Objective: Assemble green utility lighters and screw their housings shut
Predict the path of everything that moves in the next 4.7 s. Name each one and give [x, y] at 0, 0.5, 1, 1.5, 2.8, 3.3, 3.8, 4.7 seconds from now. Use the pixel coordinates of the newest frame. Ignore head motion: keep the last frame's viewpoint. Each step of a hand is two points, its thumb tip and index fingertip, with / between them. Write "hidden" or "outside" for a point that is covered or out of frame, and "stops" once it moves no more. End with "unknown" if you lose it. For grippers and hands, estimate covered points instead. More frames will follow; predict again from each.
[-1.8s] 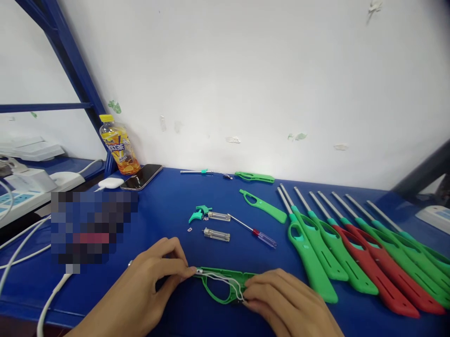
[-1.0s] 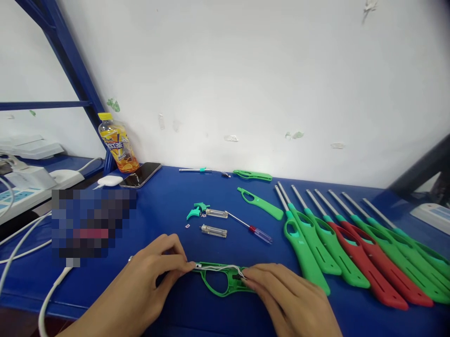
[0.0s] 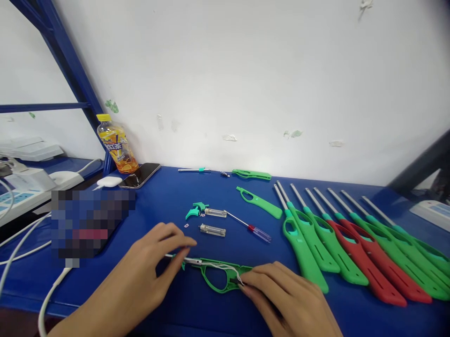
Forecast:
teal plastic trigger: [192, 213] [193, 211] [211, 257] [226, 281] [231, 274] stops
left hand: [187, 245]/[196, 246] [190, 213]/[194, 211] [201, 249]/[211, 249] [214, 267]/[227, 276] [220, 262]/[227, 267] [212, 260]/[227, 262] [211, 259]/[226, 260] [226, 277]/[235, 266]

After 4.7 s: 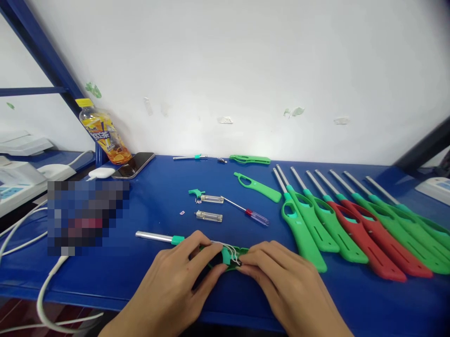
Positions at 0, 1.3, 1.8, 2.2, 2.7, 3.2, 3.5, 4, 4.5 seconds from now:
left hand: [221, 261]/[229, 251] [223, 264]/[228, 253] [220, 263]/[226, 258] [219, 264]/[228, 257] [219, 265]/[227, 256] [186, 242]/[198, 249] [190, 244]/[197, 257] [183, 249]/[197, 257] [175, 257]/[200, 259]

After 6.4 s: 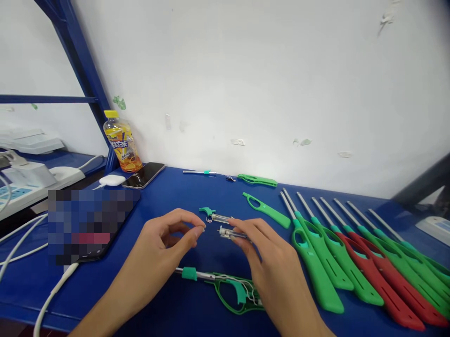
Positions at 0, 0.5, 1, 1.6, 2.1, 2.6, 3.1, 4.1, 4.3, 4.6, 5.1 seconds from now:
clear lighter fuel tank: [231, 234] [222, 238] [219, 241] [224, 245] [279, 277] [266, 280] [264, 275] [265, 268] [264, 264] [258, 252] [260, 259]
small white valve lever: [204, 227] [210, 235] [208, 240] [215, 246] [271, 280] [259, 281] [258, 275] [259, 267] [257, 261] [251, 250] [244, 261]
left hand: [208, 226]/[205, 231] [211, 228]/[208, 237] [214, 234]/[204, 237] [218, 243]/[200, 246] [225, 274]/[238, 275] [227, 274]/[238, 286] [225, 272]/[238, 285] [233, 269]/[246, 260] [231, 263]/[245, 265] [229, 258]/[245, 260] [226, 257]/[242, 258]
right hand: [241, 234]/[225, 222] [238, 239]/[219, 239] [240, 245]/[215, 244] [243, 249]/[219, 244] [261, 280]/[251, 278] [259, 278]/[254, 289] [257, 270]/[249, 279] [245, 261]/[244, 275] [249, 264]/[243, 248] [252, 259]/[248, 269] [244, 262]/[239, 264]

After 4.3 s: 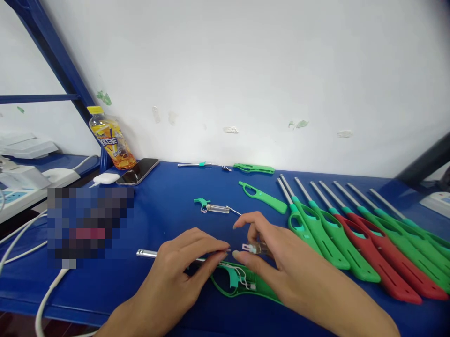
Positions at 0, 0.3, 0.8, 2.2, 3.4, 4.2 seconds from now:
clear lighter fuel tank: [257, 249] [250, 238] [252, 245] [249, 250] [251, 245] [251, 246]
small white valve lever: [247, 247] [241, 236] [233, 247] [231, 251] [232, 246] [234, 248]
right hand: [240, 250]/[235, 235] [244, 245]/[241, 255] [235, 249]/[230, 251] [235, 255]/[232, 257] [240, 247]/[235, 249] [244, 247]/[245, 254]

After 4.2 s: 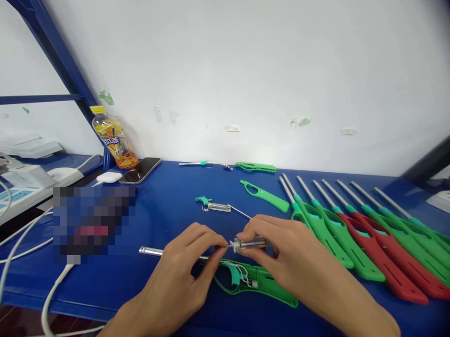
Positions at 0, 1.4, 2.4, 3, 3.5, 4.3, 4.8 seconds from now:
clear lighter fuel tank: [252, 243] [255, 251] [254, 247] [255, 249] [256, 250] [257, 257] [259, 255]
small white valve lever: [235, 245] [234, 252] [237, 249] [236, 250] [236, 251] [241, 258] [242, 253]
left hand: [219, 246]/[231, 252] [217, 250]/[231, 257] [219, 247]/[231, 253] [220, 247]/[232, 254] [209, 244]/[223, 244] [204, 254]/[211, 267] [203, 255]/[208, 271]
right hand: [245, 245]/[246, 252] [237, 258]/[247, 262] [242, 247]/[242, 251] [241, 252]/[243, 256] [241, 256]/[246, 257] [245, 263]/[252, 265] [247, 259]/[254, 267]

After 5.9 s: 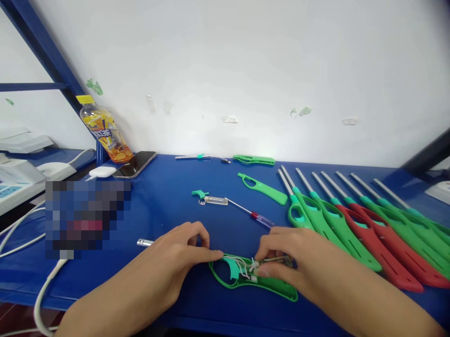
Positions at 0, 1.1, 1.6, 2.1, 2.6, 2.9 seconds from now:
clear lighter fuel tank: [272, 263] [269, 273] stops
left hand: [182, 257]/[227, 262] [186, 257]/[223, 270] [190, 255]/[221, 269] stops
right hand: [256, 268]/[256, 273] [273, 278]/[257, 276] [269, 274]/[250, 278] [265, 273]/[254, 285] [263, 270]/[256, 287] [267, 275]/[251, 277]

